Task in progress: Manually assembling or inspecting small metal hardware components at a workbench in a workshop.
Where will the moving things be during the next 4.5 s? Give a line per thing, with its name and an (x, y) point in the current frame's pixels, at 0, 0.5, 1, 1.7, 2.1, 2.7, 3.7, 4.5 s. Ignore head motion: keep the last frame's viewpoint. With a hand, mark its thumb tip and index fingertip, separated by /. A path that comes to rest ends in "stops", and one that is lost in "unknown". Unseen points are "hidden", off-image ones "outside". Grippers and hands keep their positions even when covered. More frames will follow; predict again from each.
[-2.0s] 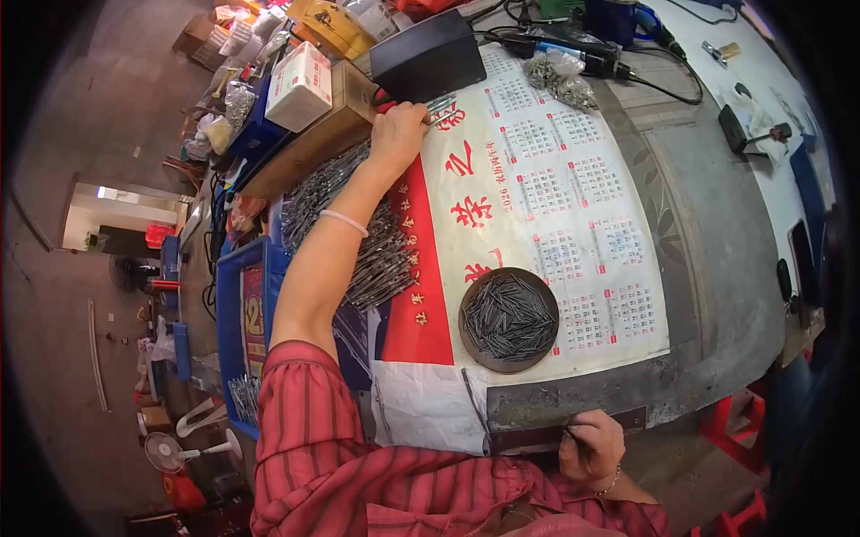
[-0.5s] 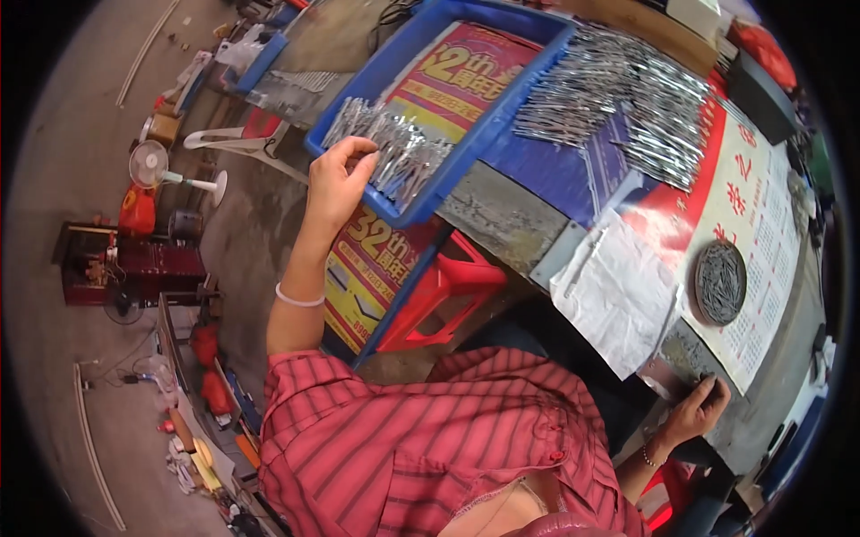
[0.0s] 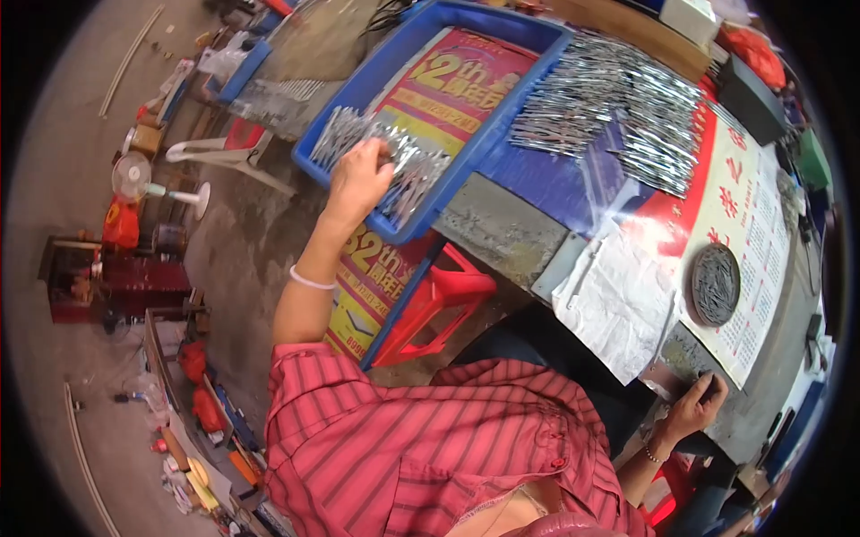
slim silver metal handle: hidden hidden hidden hidden (527, 302) (594, 358) (618, 361) (613, 358)
left hand: (387, 163)/(383, 155) (393, 161)/(378, 123) (371, 164)/(363, 139) (410, 183)/(395, 157) (523, 318)/(534, 286) (581, 372)/(595, 357) (608, 370)/(624, 357) (600, 365)/(612, 354)
right hand: (708, 376)/(711, 374) (692, 372)/(697, 375) (692, 370)/(699, 373) (708, 366)/(718, 361) (728, 343)/(737, 333) (723, 287)/(731, 276) (732, 301)/(734, 293) (654, 374)/(660, 357)

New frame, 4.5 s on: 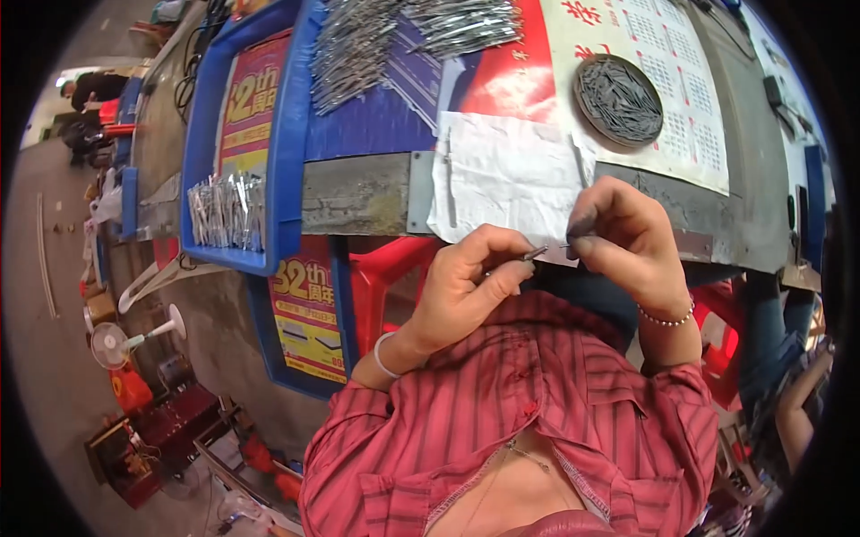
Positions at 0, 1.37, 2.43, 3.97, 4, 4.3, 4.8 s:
slim silver metal handle: (529, 255) (543, 268) (574, 253) (495, 181) (491, 181) (474, 174) (506, 101)
left hand: (519, 270)/(525, 252) (530, 279)/(532, 264) (564, 271)/(568, 253) (474, 208)/(471, 184) (471, 208)/(468, 184) (451, 208)/(449, 179) (498, 117)/(492, 97)
right hand: (584, 250)/(578, 227) (577, 271)/(580, 253) (600, 240)/(602, 238) (518, 159)/(523, 167) (515, 159)/(521, 167) (495, 150)/(504, 163) (598, 135)/(591, 122)

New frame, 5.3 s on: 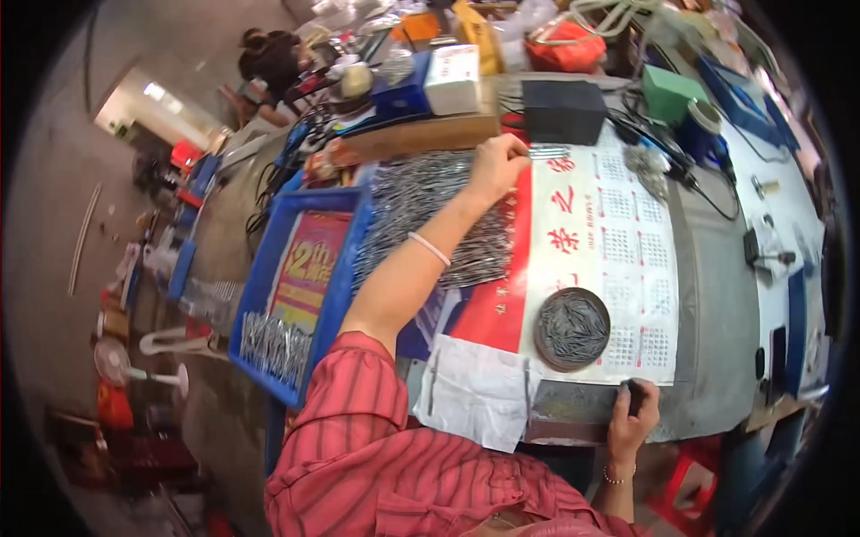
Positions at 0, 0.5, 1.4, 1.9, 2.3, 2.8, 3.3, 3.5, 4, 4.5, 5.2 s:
slim silver metal handle: (535, 156) (563, 166) hidden hidden hidden hidden hidden hidden hidden hidden hidden
left hand: (528, 161)/(524, 153) (557, 169)/(553, 165) (597, 348)/(604, 326) (426, 412)/(424, 405) (407, 399)/(399, 389) (406, 402)/(398, 389) (405, 403)/(398, 390) (406, 404)/(400, 391) (394, 405)/(387, 392) (382, 407)/(382, 390) (377, 410)/(387, 398)
right hand: (626, 390)/(633, 385) (622, 405)/(626, 404) (636, 387)/(637, 385) (617, 399)/(620, 398) (604, 404)/(612, 398) (604, 405)/(612, 400) (607, 406)/(614, 400) (605, 406)/(613, 401) (605, 418)/(615, 409) (598, 419)/(608, 411) (608, 413)/(609, 410)

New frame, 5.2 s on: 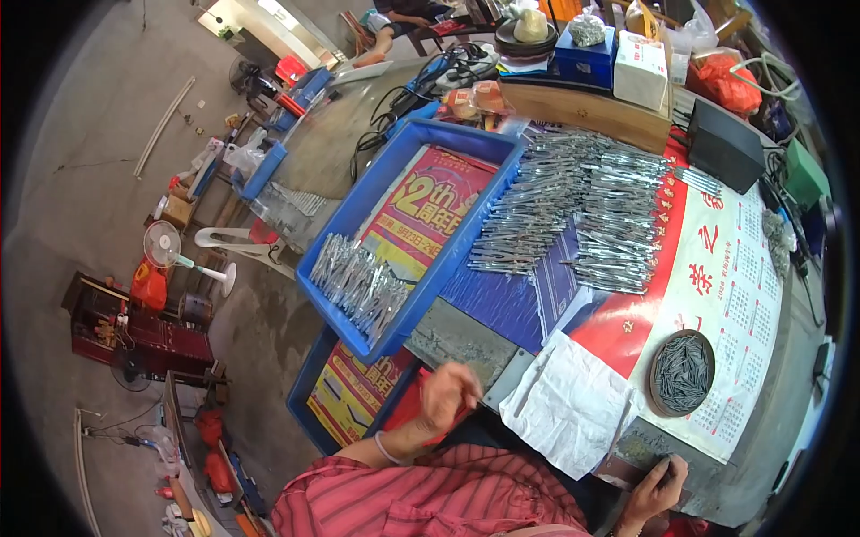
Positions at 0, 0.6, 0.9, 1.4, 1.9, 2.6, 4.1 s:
left hand: (456, 392)/(469, 379) (577, 532)/(582, 528) outside outside/(572, 535) (557, 534)/(567, 533) (371, 334)/(372, 326) (379, 339)/(380, 317)
right hand: (668, 463)/(670, 460) (670, 451)/(671, 451) (671, 449)/(673, 447) (670, 450)/(672, 449) (671, 450)/(674, 449) (680, 450)/(685, 448) (663, 453)/(664, 454)

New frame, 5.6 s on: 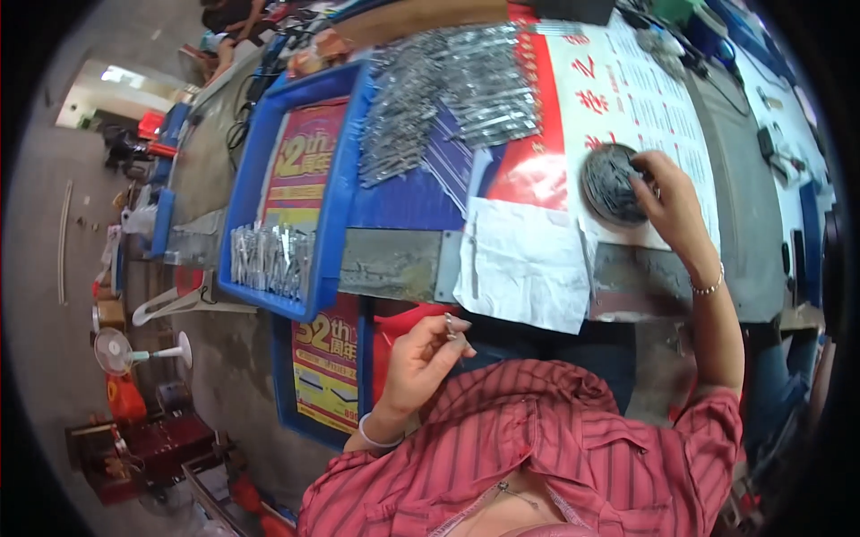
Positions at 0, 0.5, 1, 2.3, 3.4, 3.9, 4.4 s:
slim silver metal handle: (450, 328) (484, 339) (503, 339) (550, 339) (524, 335) (524, 333) (540, 337)
left hand: (457, 343)/(464, 325) (486, 350)/(492, 328) (502, 348)/(508, 329) (549, 355)/(555, 337) (525, 350)/(534, 332) (523, 346)/(529, 328) (540, 346)/(547, 331)
right hand: (639, 181)/(640, 165) (637, 184)/(633, 170) (642, 175)/(647, 169) (638, 179)/(641, 168) (567, 123)/(546, 117) (555, 124)/(550, 118) (573, 127)/(569, 124)

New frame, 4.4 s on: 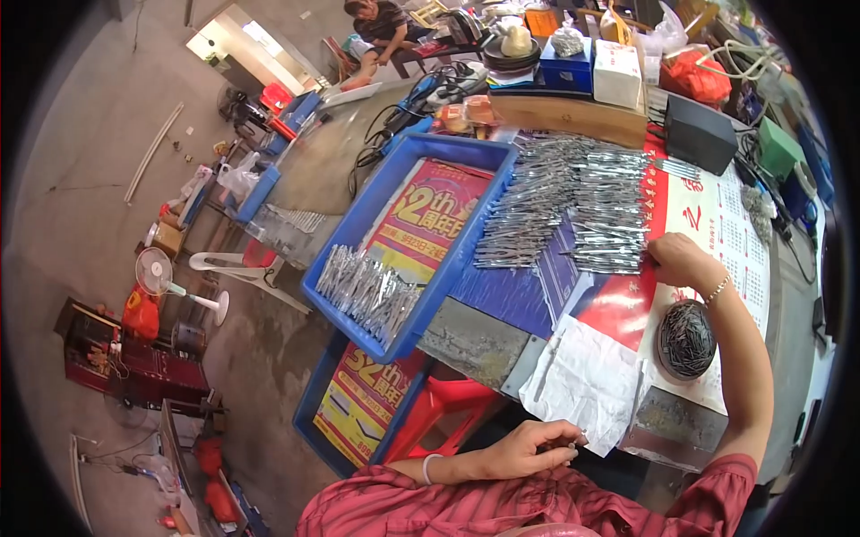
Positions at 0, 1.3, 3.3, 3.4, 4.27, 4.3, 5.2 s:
slim silver metal handle: (574, 444) (590, 456) (581, 452) (580, 451) (588, 436) (588, 436) (595, 430)
left hand: (571, 452)/(581, 441) (580, 472)/(593, 457) (565, 455)/(577, 444) (563, 455)/(575, 443) (568, 443)/(580, 430) (568, 443)/(580, 429) (574, 437)/(584, 423)
right hand: (663, 267)/(661, 263) (651, 432)/(652, 417) (597, 456)/(604, 441) (599, 452)/(605, 439) (606, 434)/(604, 431) (606, 433)/(604, 431) (608, 426)/(605, 427)

